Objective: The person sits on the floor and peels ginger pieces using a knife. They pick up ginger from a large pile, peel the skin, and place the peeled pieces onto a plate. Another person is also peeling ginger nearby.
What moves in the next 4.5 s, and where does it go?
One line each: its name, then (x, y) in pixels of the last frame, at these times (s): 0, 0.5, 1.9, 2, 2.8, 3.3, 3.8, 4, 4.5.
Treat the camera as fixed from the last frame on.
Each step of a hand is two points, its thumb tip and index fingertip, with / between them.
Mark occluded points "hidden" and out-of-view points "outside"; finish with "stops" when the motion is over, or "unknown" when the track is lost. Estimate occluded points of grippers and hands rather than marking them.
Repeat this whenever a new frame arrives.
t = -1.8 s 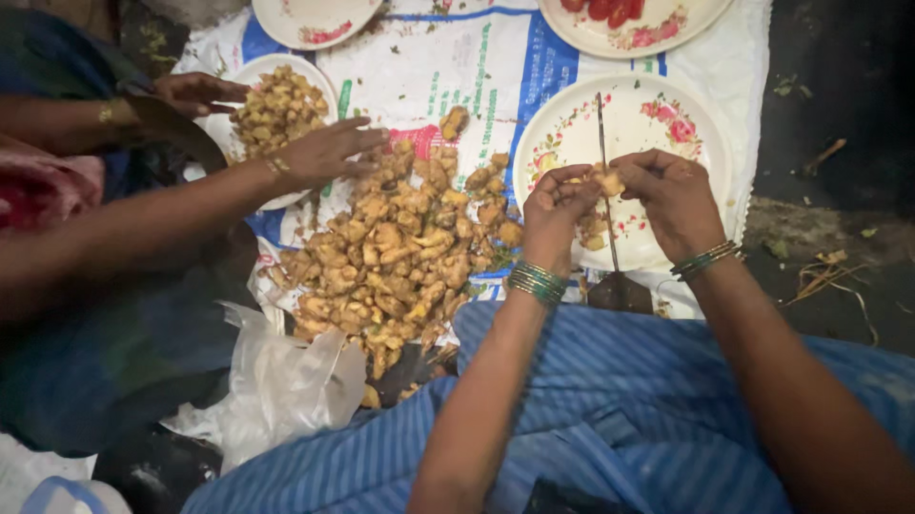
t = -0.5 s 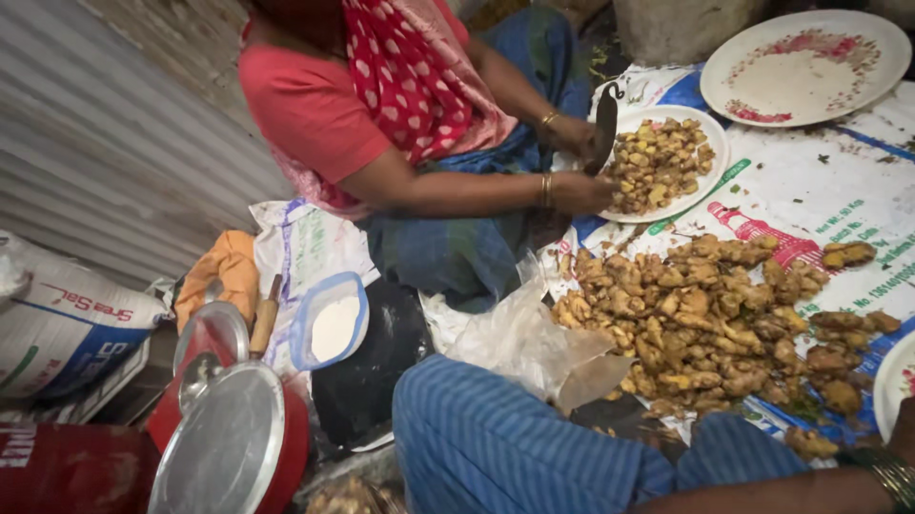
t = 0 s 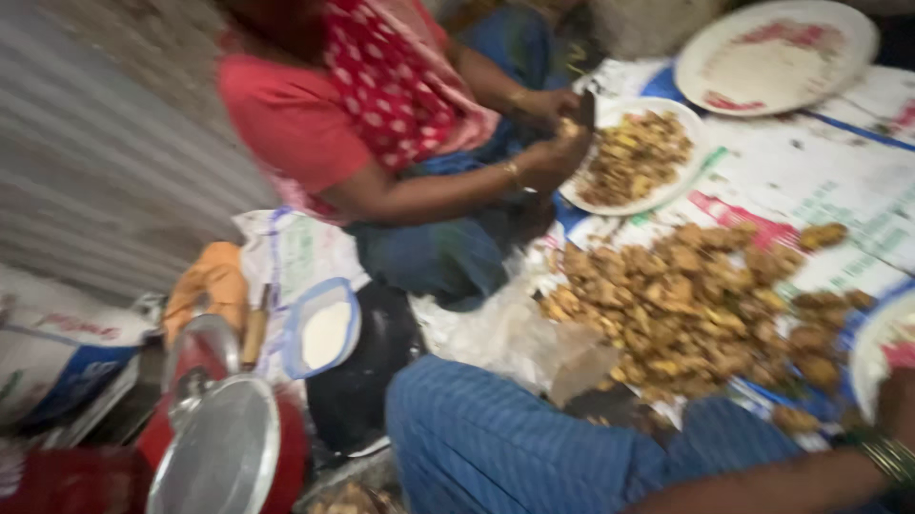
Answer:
small knobby ginger piece: hidden hidden (866, 336) (905, 354) outside outside (912, 370) outside outside
left hand: outside outside (840, 356)/(852, 336) (873, 369)/(898, 367) outside outside (865, 356)/(864, 353) (866, 328)/(860, 324) outside
right hand: (859, 317)/(857, 314) outside (863, 371)/(868, 340) outside outside outside outside outside outside

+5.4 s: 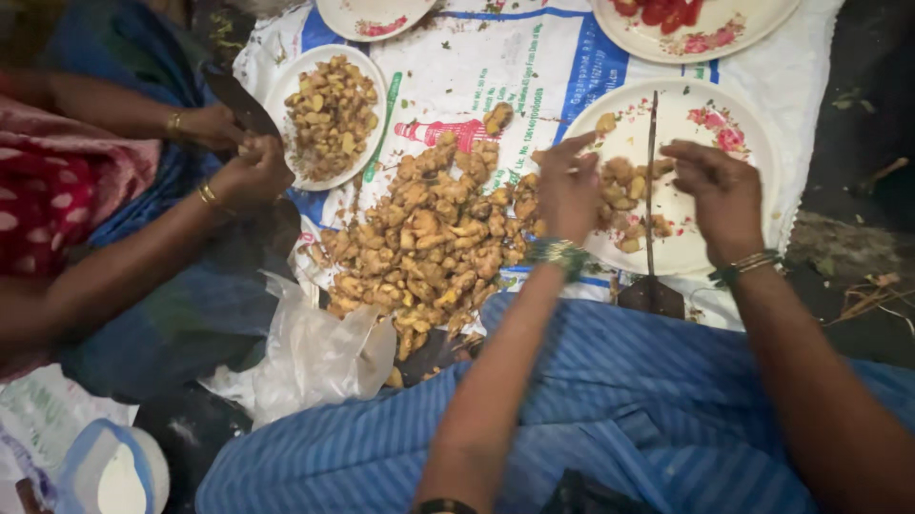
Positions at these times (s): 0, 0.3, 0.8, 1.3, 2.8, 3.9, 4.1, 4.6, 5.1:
small ginger piece: hidden hidden hidden hidden (644, 175) (637, 174) (634, 173) (630, 150) hidden
left hand: (589, 167)/(591, 147) (528, 241)/(547, 215) (488, 231)/(488, 226) (549, 276)/(555, 258) (627, 187)/(627, 172) (616, 179)/(617, 166) (621, 183)/(621, 169) (619, 159)/(619, 149) (542, 217)/(537, 191)
right hand: (678, 168)/(671, 149) (718, 172)/(712, 145) (706, 187)/(699, 166) (673, 209)/(662, 191) (657, 181)/(657, 167) (651, 183)/(647, 167) (653, 182)/(647, 170) (653, 155)/(653, 146) (734, 137)/(730, 114)

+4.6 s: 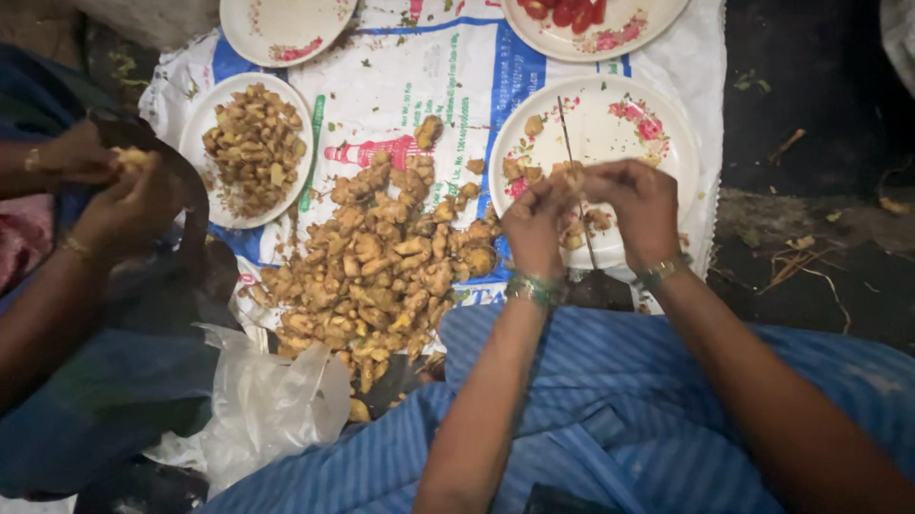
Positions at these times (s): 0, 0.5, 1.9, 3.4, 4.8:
large knobby ginger piece: (479, 260) hidden (581, 203) (615, 154) (608, 188)
left hand: (560, 185)/(559, 176) (496, 247)/(488, 223) (556, 220)/(549, 202) (554, 183)/(553, 170) (583, 212)/(594, 180)
right hand: (589, 181)/(588, 172) (659, 159)/(652, 138) (591, 217)/(586, 191) (608, 166)/(612, 146) (620, 198)/(608, 173)

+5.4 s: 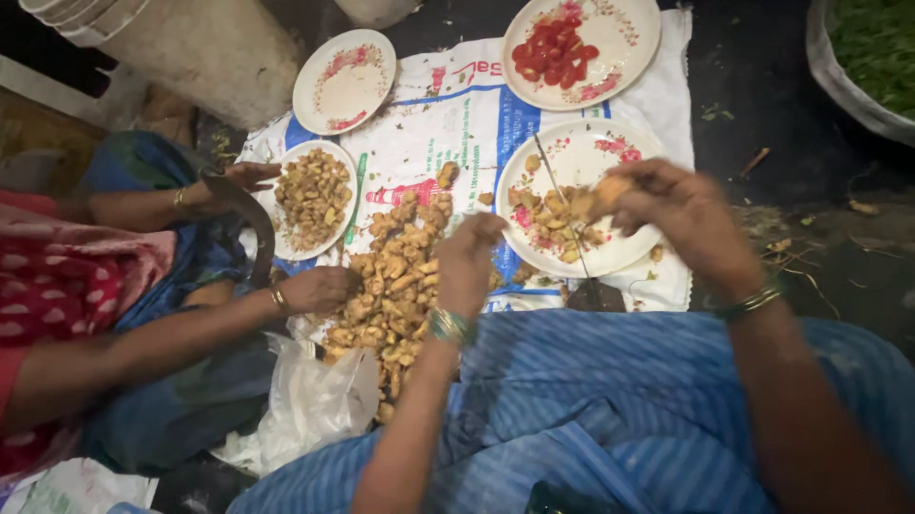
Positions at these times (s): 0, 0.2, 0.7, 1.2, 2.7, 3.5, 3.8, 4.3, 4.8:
large knobby ginger piece: (605, 196) (672, 147) (657, 166) (638, 190) (620, 158) (577, 205) (617, 173) (634, 182) (588, 209)
left hand: (492, 236)/(503, 225) (649, 299)/(649, 266) (630, 213)/(616, 164) (603, 239)/(627, 225) (611, 284)/(610, 278) (554, 214)/(554, 199) (536, 203)/(538, 185) (565, 225)/(547, 202) (566, 222)/(561, 205)
right hand: (622, 208)/(607, 183) (700, 157)/(688, 125) (687, 175)/(674, 138) (666, 185)/(642, 163) (629, 189)/(613, 161) (593, 213)/(586, 193) (626, 186)/(625, 164) (645, 192)/(641, 170) (598, 217)/(592, 196)

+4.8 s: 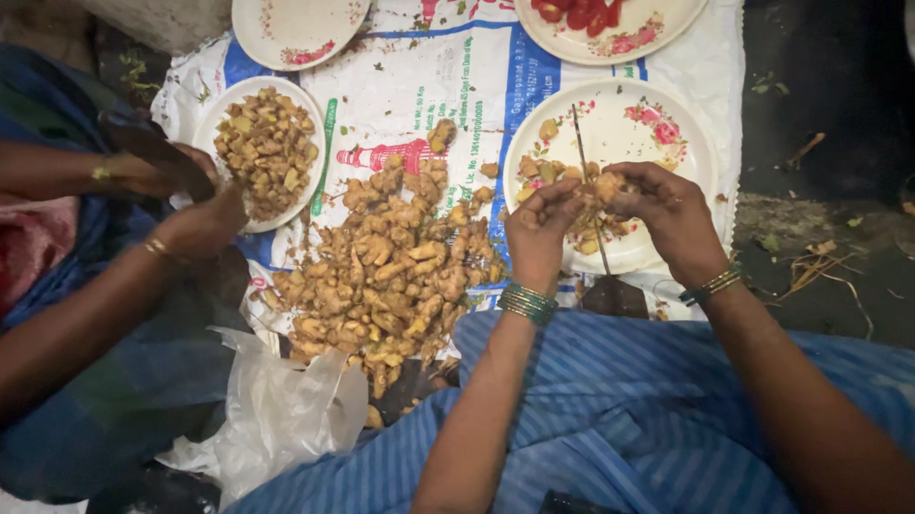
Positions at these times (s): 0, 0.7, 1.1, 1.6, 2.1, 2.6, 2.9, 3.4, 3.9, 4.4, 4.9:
large knobby ginger piece: (605, 188) (630, 193) (595, 195) (598, 191) (590, 198) (601, 184) (596, 201) (595, 204) (602, 196) (583, 198) (569, 196)
left hand: (577, 203)/(572, 181) (563, 209)/(561, 201) (580, 209)/(574, 189) (587, 210)/(580, 189) (578, 207)/(569, 190) (554, 201)/(552, 181) (583, 215)/(579, 198) (583, 213)/(578, 197) (577, 210)/(574, 200) (582, 214)/(567, 193) (567, 211)/(561, 192)
right hand: (618, 200)/(611, 173) (621, 204)/(623, 178) (612, 206)/(604, 181) (614, 202)/(612, 179) (604, 201)/(601, 178) (621, 196)/(616, 169) (607, 210)/(601, 189) (606, 204)/(605, 186) (605, 196)/(604, 184) (601, 196)/(600, 184) (591, 203)/(586, 195)

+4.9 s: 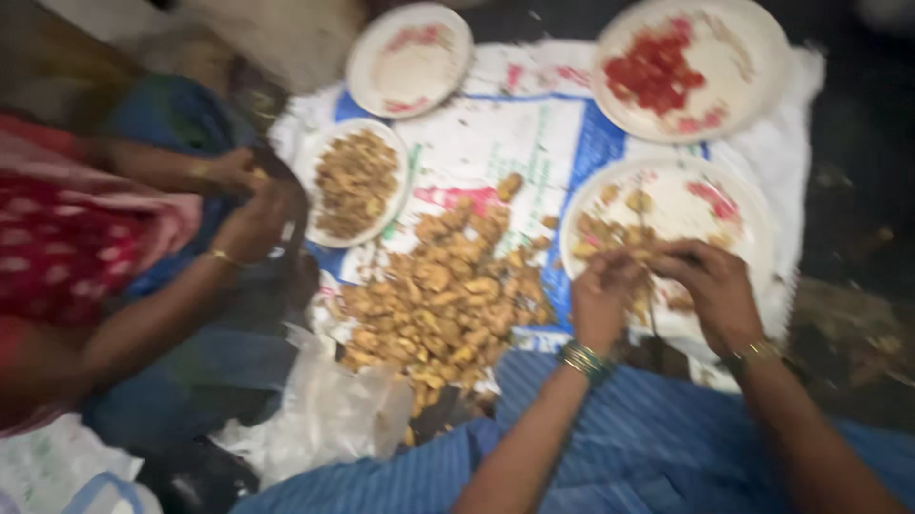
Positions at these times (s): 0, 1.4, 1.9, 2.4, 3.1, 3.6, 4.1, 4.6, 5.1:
yellowish ginger chunk: hidden hidden hidden hidden (636, 283) (641, 280) (652, 288) (661, 280) (660, 287)
left hand: (637, 269)/(632, 251) (460, 288)/(458, 273) (573, 257)/(566, 239) (619, 272)/(622, 260) (634, 282)/(632, 270) (629, 284)/(624, 257) (623, 275)/(627, 268) (634, 284)/(634, 275) (637, 294)/(646, 306)
right hand: (663, 264)/(657, 257) (714, 238)/(714, 222) unknown

